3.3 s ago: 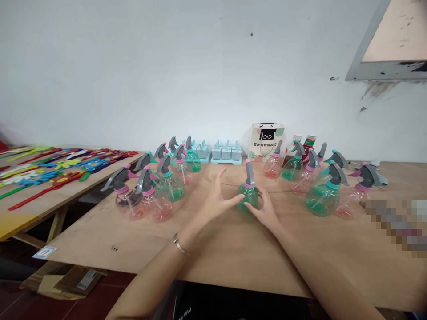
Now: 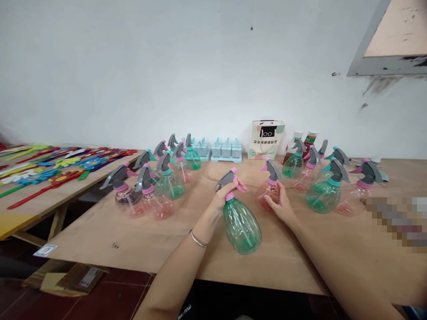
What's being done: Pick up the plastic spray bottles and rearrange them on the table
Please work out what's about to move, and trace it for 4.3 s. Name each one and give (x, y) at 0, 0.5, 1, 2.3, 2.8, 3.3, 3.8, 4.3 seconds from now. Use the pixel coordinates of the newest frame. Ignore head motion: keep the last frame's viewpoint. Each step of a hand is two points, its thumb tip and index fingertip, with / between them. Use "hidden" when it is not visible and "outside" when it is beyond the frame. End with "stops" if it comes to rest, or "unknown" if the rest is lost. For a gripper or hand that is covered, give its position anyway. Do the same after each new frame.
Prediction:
green spray bottle with pink collar: (239, 220) (215, 191) (209, 159) stops
pink spray bottle with gray head: (270, 191) (269, 191) (270, 192) (236, 203) (239, 216) (239, 223) (238, 218) (235, 219)
green spray bottle with teal collar: (326, 192) (326, 192) (326, 192) (328, 189) (287, 189) (272, 190) stops
left hand: (240, 181)/(242, 185) (226, 180)/(221, 169) (219, 167)/(203, 159) (241, 185)/(236, 171) (242, 180)/(244, 181) (247, 185)/(246, 196) (239, 178)/(239, 188) (243, 182)/(243, 190)
right hand: (264, 196)/(273, 180) (264, 196)/(273, 180) (262, 197)/(270, 181) (321, 185)/(354, 177) (284, 187)/(294, 178) (269, 193)/(277, 180) stops

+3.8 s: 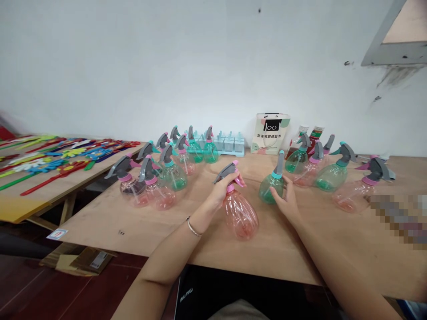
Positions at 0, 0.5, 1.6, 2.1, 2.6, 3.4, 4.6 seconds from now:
pink spray bottle with gray head: (239, 210) (237, 211) (204, 179) (204, 163) (208, 159) stops
green spray bottle with teal collar: (273, 184) (273, 185) (272, 186) (271, 186) (270, 187) (244, 203) (240, 211)
pink spray bottle with gray head: (310, 168) (310, 168) (310, 168) (310, 168) (310, 168) (309, 171) (273, 182)
left hand: (241, 172)/(241, 182) (245, 175)/(245, 184) (213, 176)/(202, 164) (212, 165)/(198, 157) (224, 170)/(211, 156) (255, 189)/(256, 173) (241, 173)/(240, 181)
right hand: (271, 188)/(280, 175) (271, 188)/(279, 175) (271, 188)/(279, 176) (270, 189)/(278, 177) (268, 190)/(274, 178) (293, 176)/(305, 166) (267, 190)/(279, 174)

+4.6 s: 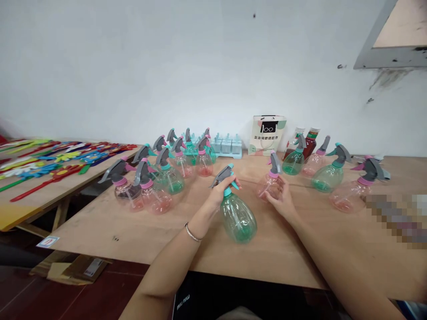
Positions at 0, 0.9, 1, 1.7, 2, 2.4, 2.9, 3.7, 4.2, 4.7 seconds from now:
green spray bottle with teal collar: (237, 213) (235, 209) (222, 197) (193, 179) (194, 177) stops
pink spray bottle with gray head: (271, 183) (269, 184) (269, 184) (268, 184) (269, 185) (257, 191) (236, 201) (236, 210) (236, 213) hidden
green spray bottle with teal collar: (294, 159) (294, 159) (294, 159) (294, 159) (294, 159) (294, 159) (294, 159) (284, 171) (268, 189) (269, 190)
left hand: (238, 176)/(238, 183) (233, 173)/(233, 181) (224, 168)/(224, 172) (197, 163)/(190, 160) (199, 164)/(179, 161) (250, 187)/(229, 160) (244, 187)/(241, 170) (235, 177)/(236, 177) (232, 176)/(231, 180) unknown
right hand: (264, 192)/(276, 176) (264, 193)/(275, 175) (264, 193)/(275, 176) (263, 193)/(275, 176) (262, 193)/(274, 176) (254, 204)/(262, 182) (274, 181)/(279, 169) (278, 172)/(290, 161) (264, 193)/(271, 178) (264, 194)/(272, 178)

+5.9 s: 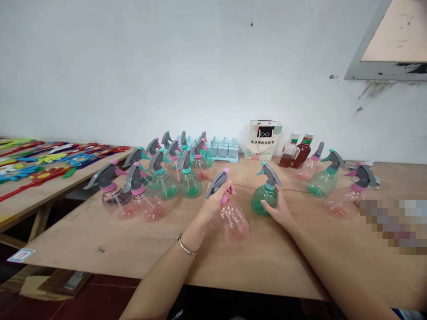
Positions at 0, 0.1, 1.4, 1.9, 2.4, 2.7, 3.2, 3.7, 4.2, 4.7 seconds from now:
pink spray bottle with gray head: (232, 216) (223, 214) (177, 199) stops
green spray bottle with teal collar: (265, 196) (265, 196) (245, 205) (238, 211) (235, 205) (230, 218) (239, 213) (239, 224) stops
pink spray bottle with gray head: (346, 197) (346, 197) (346, 197) (346, 197) (287, 193) (280, 193) stops
left hand: (235, 180)/(231, 191) (234, 180)/(232, 188) (260, 203)/(237, 167) (250, 193)/(246, 178) (245, 175)/(246, 174) (241, 187)/(243, 184) (228, 174)/(231, 181) (237, 180)/(240, 183) stops
right hand: (261, 199)/(268, 184) (261, 199)/(268, 184) (250, 217)/(248, 193) (354, 187)/(391, 185) (280, 191)/(290, 181) (274, 194)/(282, 183) stops

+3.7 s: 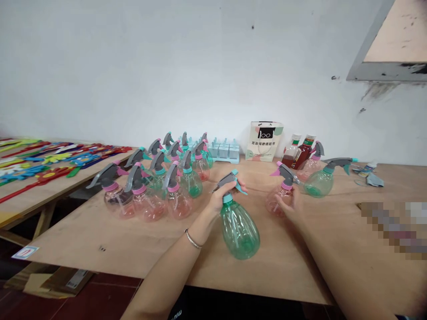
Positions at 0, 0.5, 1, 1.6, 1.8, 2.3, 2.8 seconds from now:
green spray bottle with teal collar: (238, 224) (239, 225) (239, 223) (237, 223) (234, 216) (229, 190) (227, 161)
left hand: (237, 180)/(240, 184) (236, 180)/(244, 181) (236, 180)/(241, 183) (230, 178)/(236, 182) (231, 177)/(236, 181) (235, 182)/(224, 168) (234, 158)/(224, 157)

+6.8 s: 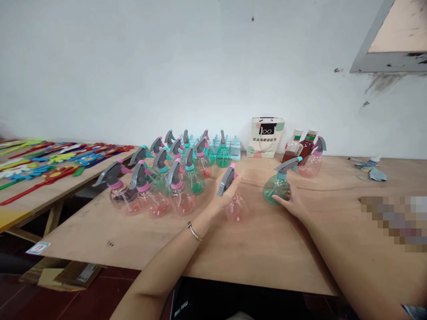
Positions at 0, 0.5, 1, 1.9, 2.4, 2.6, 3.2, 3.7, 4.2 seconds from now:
pink spray bottle with gray head: (235, 203) (222, 171) (220, 164) stops
pale green spray bottle with teal collar: (277, 185) (276, 185) (274, 187) (252, 201) (247, 200) (245, 203) (247, 208) (248, 208) (252, 211)
pink spray bottle with gray head: (312, 162) (312, 162) (312, 162) (312, 162) (312, 159) (304, 165) (273, 186) stops
left hand: (242, 173)/(239, 178) (229, 153)/(226, 153) (230, 152)/(214, 143) (271, 177)/(271, 170) (258, 165)/(261, 171) (253, 159)/(257, 165) (259, 166)/(257, 174) (259, 172)/(260, 176) (259, 175)/(259, 183)
right hand: (273, 195)/(279, 180) (272, 196)/(278, 179) (270, 197)/(276, 180) (304, 162)/(323, 162) (299, 162)/(323, 160) unknown

